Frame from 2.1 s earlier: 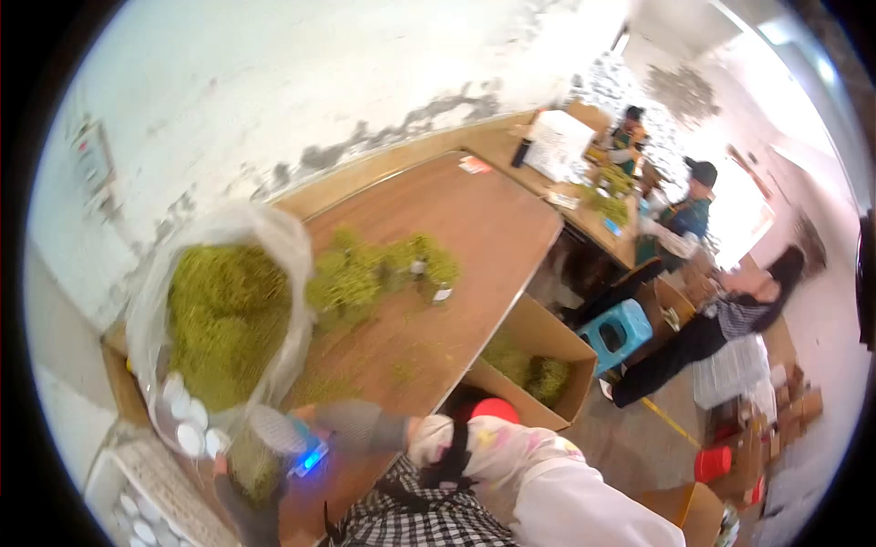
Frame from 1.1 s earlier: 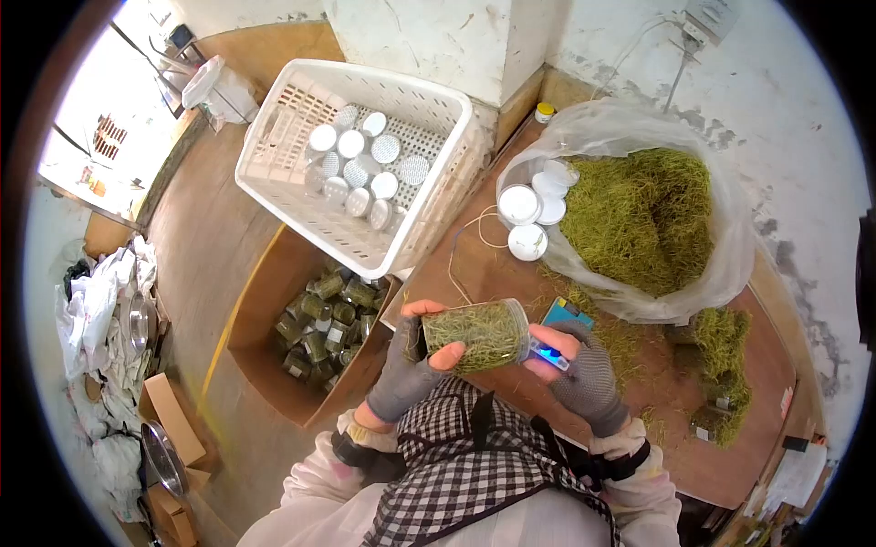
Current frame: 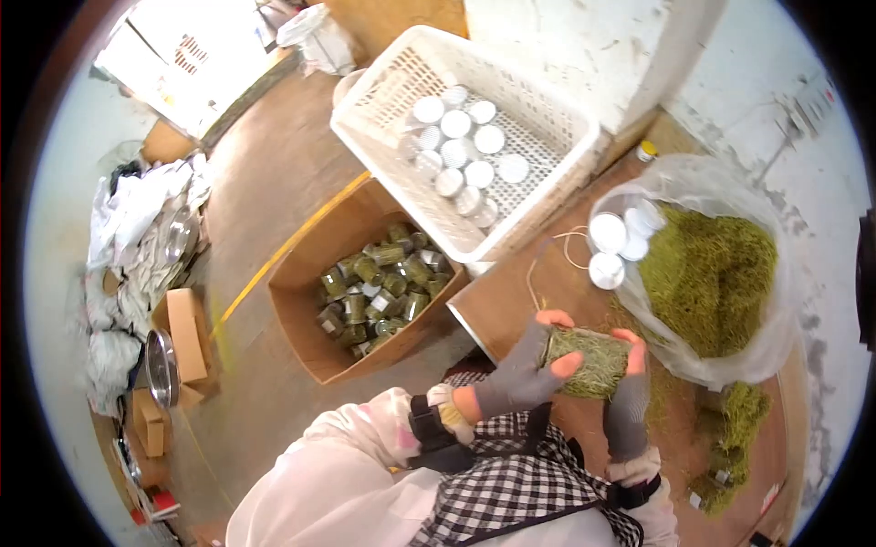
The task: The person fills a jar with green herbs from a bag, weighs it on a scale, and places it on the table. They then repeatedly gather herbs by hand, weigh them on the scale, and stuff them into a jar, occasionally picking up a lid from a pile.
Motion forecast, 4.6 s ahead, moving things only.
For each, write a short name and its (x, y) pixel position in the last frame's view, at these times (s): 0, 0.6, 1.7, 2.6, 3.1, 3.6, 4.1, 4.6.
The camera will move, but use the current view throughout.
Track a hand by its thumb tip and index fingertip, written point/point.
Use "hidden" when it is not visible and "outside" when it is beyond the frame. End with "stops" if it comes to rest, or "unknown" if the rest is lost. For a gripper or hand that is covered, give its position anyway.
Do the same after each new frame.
clear plastic jar of herbs: (586, 364) (426, 324) hidden hidden hidden hidden hidden hidden
clear plastic jar of herbs: (721, 421) (721, 421) (654, 382) (643, 365) stops
left hand: (574, 356)/(570, 323) (433, 330)/(408, 295) (523, 343)/(518, 300) (548, 337)/(554, 299) (601, 341)/(613, 310) (628, 289)/(633, 301) (604, 316)/(603, 309) (546, 287)/(555, 296)
right hand: (635, 339)/(610, 325) (619, 358)/(608, 356) (639, 386)/(683, 379) (597, 424)/(607, 399) (679, 441)/(672, 423) (719, 440)/(721, 419) (726, 362)/(722, 354) (686, 318)/(710, 298)

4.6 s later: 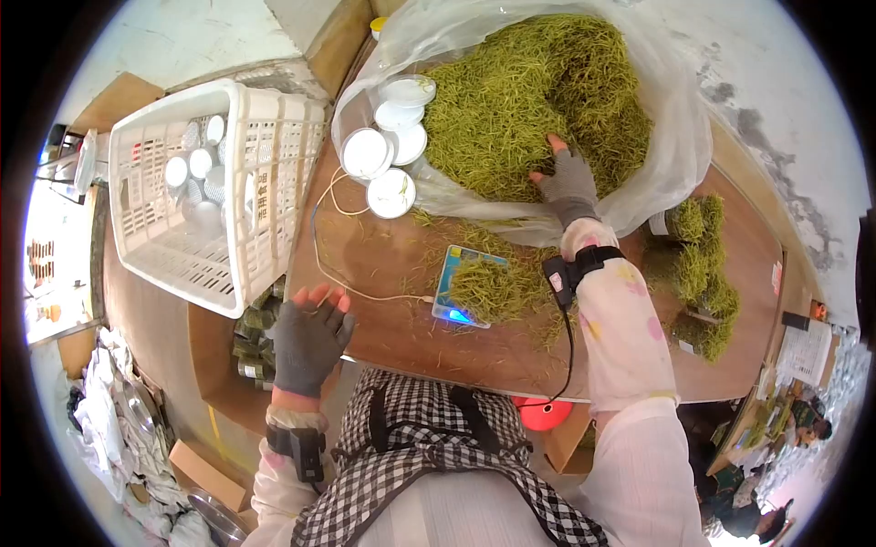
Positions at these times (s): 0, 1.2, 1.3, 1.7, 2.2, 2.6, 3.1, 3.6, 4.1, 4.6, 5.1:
handful of green herbs: hidden hidden hidden (579, 150) (610, 175) (619, 188) (498, 280) hidden hidden hidden hidden
left hand: (302, 290)/(323, 287) (295, 259)/(325, 252) (294, 258)/(323, 252) (302, 247)/(329, 245) (333, 268)/(356, 265) (344, 271)/(358, 264) (467, 330)/(457, 253) (470, 326)/(481, 272) (485, 322)/(479, 269) (393, 314)/(382, 258) (335, 316)/(338, 291)
right hand: (534, 174)/(553, 132) (541, 165)/(556, 127) (544, 163)/(560, 129) (569, 163)/(593, 153) (596, 166)/(612, 164) (604, 184)/(612, 186) (513, 293)/(527, 274) (500, 312)/(509, 288) (506, 288)/(507, 275) (619, 307)/(585, 289) (537, 340)/(516, 330)

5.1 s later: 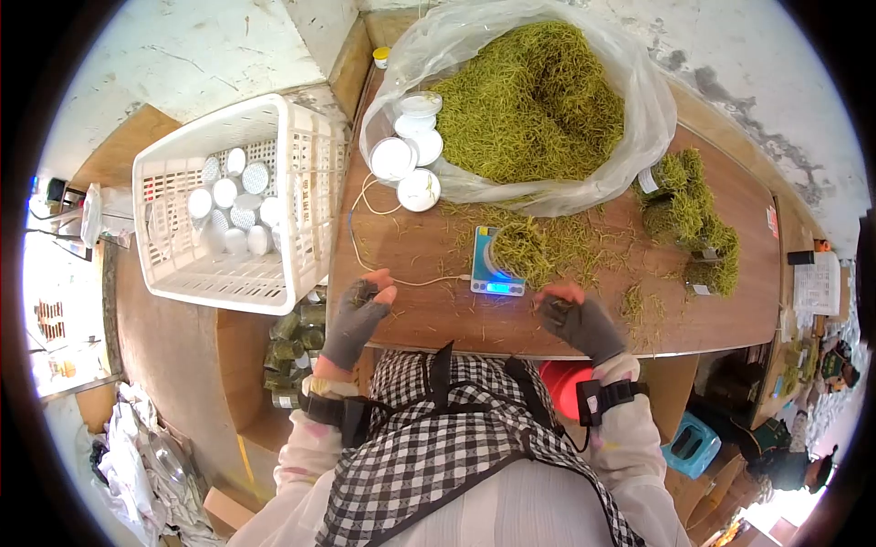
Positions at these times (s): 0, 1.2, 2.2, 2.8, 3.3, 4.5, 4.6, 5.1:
left hand: (390, 289)/(387, 272) (507, 269)/(516, 242) (412, 288)/(398, 259) (468, 282)/(445, 229) (506, 285)/(488, 227) (482, 280)/(469, 218) (488, 277)/(478, 216) (507, 272)/(504, 215)
right hand: (569, 287)/(548, 286) (545, 264)/(551, 250) (505, 325)/(494, 292) (560, 299)/(574, 266) (543, 262)/(552, 232) (551, 279)/(564, 230) (547, 279)/(559, 227) (539, 278)/(548, 223)

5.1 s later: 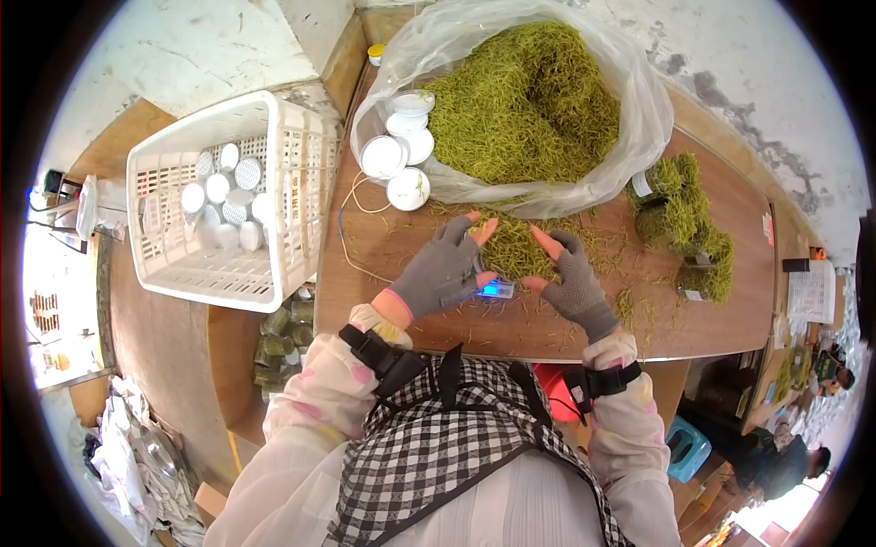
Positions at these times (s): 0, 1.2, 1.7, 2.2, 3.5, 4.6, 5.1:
clear plastic jar of herbs: (509, 253) (512, 254) (509, 254) (506, 253) (513, 270) (387, 333) hidden
round silver and white lid: (408, 189) (416, 200) (491, 259) (541, 242) (524, 212) (416, 327) hidden
left hand: (493, 274)/(492, 217) (416, 219)/(418, 209) (486, 247)/(493, 243) (487, 273)/(479, 238) (475, 258)/(465, 205) (383, 343)/(358, 308) (347, 346)/(311, 321)
right hand: (526, 281)/(537, 225) (549, 266)/(555, 249) (470, 288)/(500, 196) (524, 239)/(542, 218) (556, 206)/(531, 183) (499, 263)/(483, 272) (611, 258)/(615, 254)

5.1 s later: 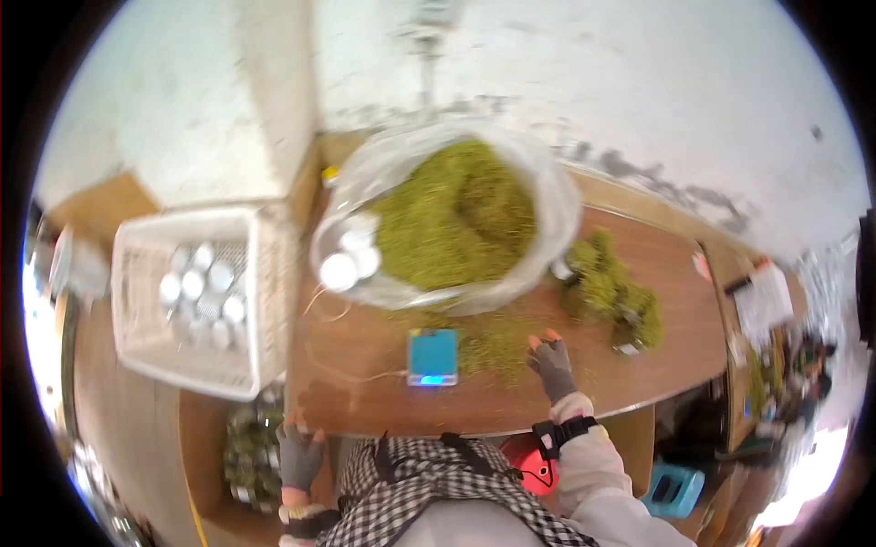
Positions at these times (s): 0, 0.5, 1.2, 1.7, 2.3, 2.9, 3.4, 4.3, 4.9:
clear plastic jar of herbs: (635, 334) (643, 332) (505, 351) (440, 341) (440, 341) (441, 342) (439, 336) (441, 342) (436, 343)
left hand: (317, 432)/(284, 410) (359, 405)/(341, 377) (366, 395)/(344, 368) (326, 406)/(304, 383) (341, 395)/(325, 369) (418, 368)/(399, 326) (436, 345)/(429, 338) (393, 363)/(384, 346) (415, 361)/(408, 331)
right hand: (536, 335)/(541, 331) (635, 329)/(670, 330) (496, 368)/(523, 326) (445, 376)/(481, 310) (446, 413)/(432, 384) (464, 373)/(475, 336) (446, 343)/(453, 343) (474, 354)/(494, 326) (455, 340)/(458, 328)

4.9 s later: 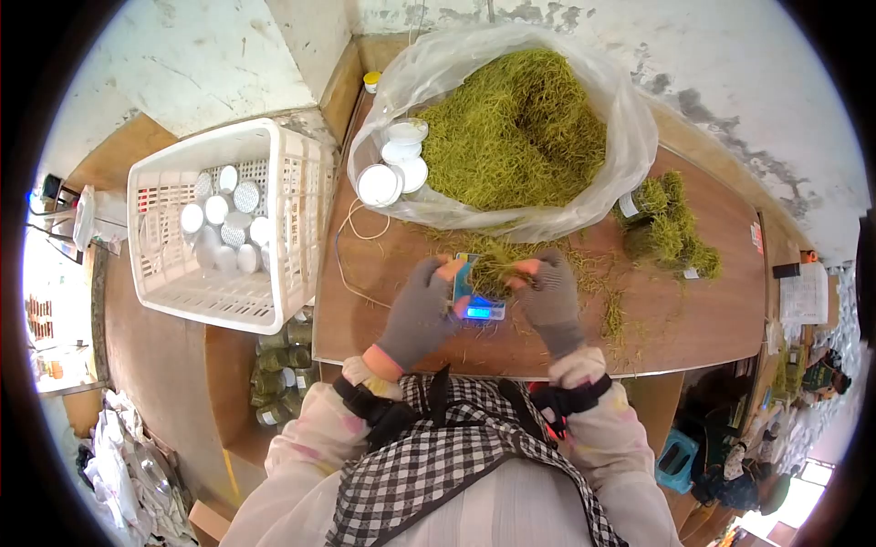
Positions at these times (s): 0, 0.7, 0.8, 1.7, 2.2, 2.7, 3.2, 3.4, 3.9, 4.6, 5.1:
round silver and white lid: (379, 185) (379, 185) (379, 185) (388, 189) (366, 280) (356, 305) (358, 315) (362, 313) (358, 314) (360, 302) (502, 270)
left hand: (464, 298)/(459, 262) (483, 291)/(478, 266) (474, 291)/(471, 259) (395, 217)/(383, 213) (364, 278)/(357, 285) (350, 305)/(345, 312) (354, 315)/(347, 319) (360, 312)/(353, 318) (358, 314)/(351, 318) (356, 301)/(352, 305) (494, 250)/(487, 247)
right hand: (512, 275)/(517, 262) (504, 286)/(511, 266) (520, 287)/(524, 269) (498, 342)/(486, 314) (563, 348)/(570, 318) (552, 296)/(558, 287) (529, 272)/(535, 265) (557, 272)/(562, 266) (556, 253)/(565, 242) (512, 280)/(515, 258) (493, 298)/(516, 206)

